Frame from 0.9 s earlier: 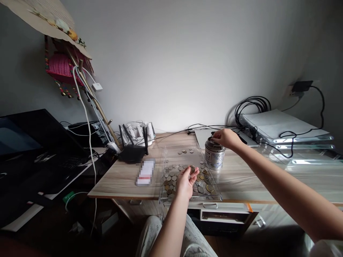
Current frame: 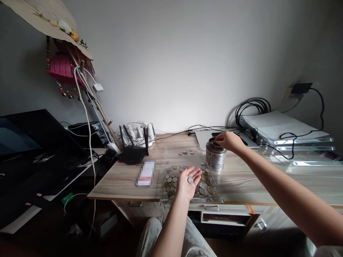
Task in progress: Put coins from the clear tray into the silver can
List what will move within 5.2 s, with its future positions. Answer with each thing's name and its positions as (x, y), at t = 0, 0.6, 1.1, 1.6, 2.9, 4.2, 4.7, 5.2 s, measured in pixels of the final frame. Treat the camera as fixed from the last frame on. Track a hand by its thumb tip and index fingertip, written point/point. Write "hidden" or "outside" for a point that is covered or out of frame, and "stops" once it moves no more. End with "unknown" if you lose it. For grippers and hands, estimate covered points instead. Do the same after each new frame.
left hand: (187, 168)/(194, 166) (183, 168)/(189, 167) (183, 168)/(191, 166) (183, 169)/(189, 168) (181, 168)/(189, 166) (188, 183)/(186, 172) (185, 192)/(185, 185) (184, 197)/(188, 197)
right hand: (215, 141)/(215, 141) (194, 171)/(191, 173) (215, 140)/(214, 141) (190, 176)/(190, 179) (191, 180)/(187, 180) (188, 188)/(183, 175) (202, 197)/(189, 186) (210, 193)/(205, 198)

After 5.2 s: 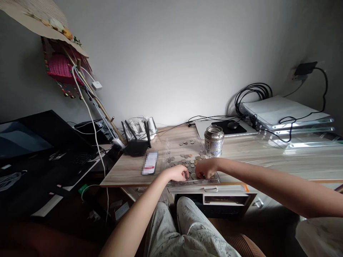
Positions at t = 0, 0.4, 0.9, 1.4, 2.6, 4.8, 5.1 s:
handful of coins: hidden hidden hidden (177, 165) (179, 165) (187, 164) (186, 163)
left hand: (185, 181)/(189, 181) (183, 182)/(186, 183) (186, 157)/(192, 160) (177, 161)/(176, 158) (178, 160)/(179, 158) (186, 159)/(187, 157) (185, 160)/(187, 157)
right hand: (209, 177)/(204, 181) (214, 175)/(212, 179) (194, 167)/(191, 165) (198, 181)/(188, 179) (214, 176)/(212, 177) (206, 129)/(209, 128) (213, 131)/(215, 131)

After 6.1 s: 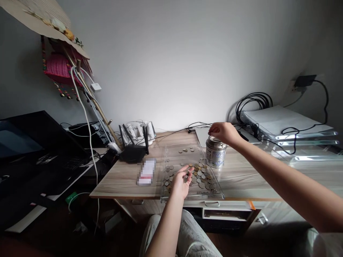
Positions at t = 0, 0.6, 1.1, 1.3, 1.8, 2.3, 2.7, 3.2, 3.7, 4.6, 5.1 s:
handful of coins: (186, 177) (186, 175) (180, 174) (179, 174) (181, 176) (183, 175) (183, 177) (184, 178) (185, 178) (180, 176) (185, 175)
left hand: (187, 174)/(188, 166) (187, 166)/(189, 170) (180, 167)/(181, 162) (177, 167)/(179, 162) (176, 167)/(182, 163) (179, 166)/(185, 163) (183, 169)/(183, 164) (184, 168)/(183, 164) (187, 168)/(188, 167) (182, 171)/(181, 165) (186, 169)/(187, 165)
right hand: (209, 136)/(208, 135) (189, 164)/(185, 162) (212, 135)/(211, 134) (216, 137)/(215, 138) (195, 158)/(189, 157) (195, 162)/(193, 163) (216, 137)/(216, 139) (186, 170)/(183, 171) (216, 137)/(215, 138) (210, 136)/(208, 135) (213, 135)/(212, 135)

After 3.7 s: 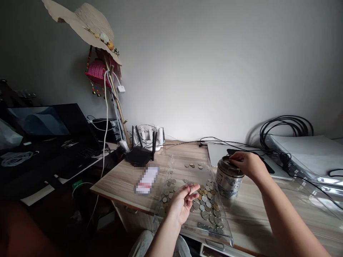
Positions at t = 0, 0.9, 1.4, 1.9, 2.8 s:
left hand: (190, 187)/(192, 187) (185, 189)/(184, 182) (189, 189)/(191, 184) (186, 184)/(192, 183) (181, 179)/(192, 177)
right hand: (231, 159)/(230, 160) (225, 157)/(222, 155) (228, 156)/(227, 156) (193, 189)/(191, 190) (191, 202)/(189, 201)

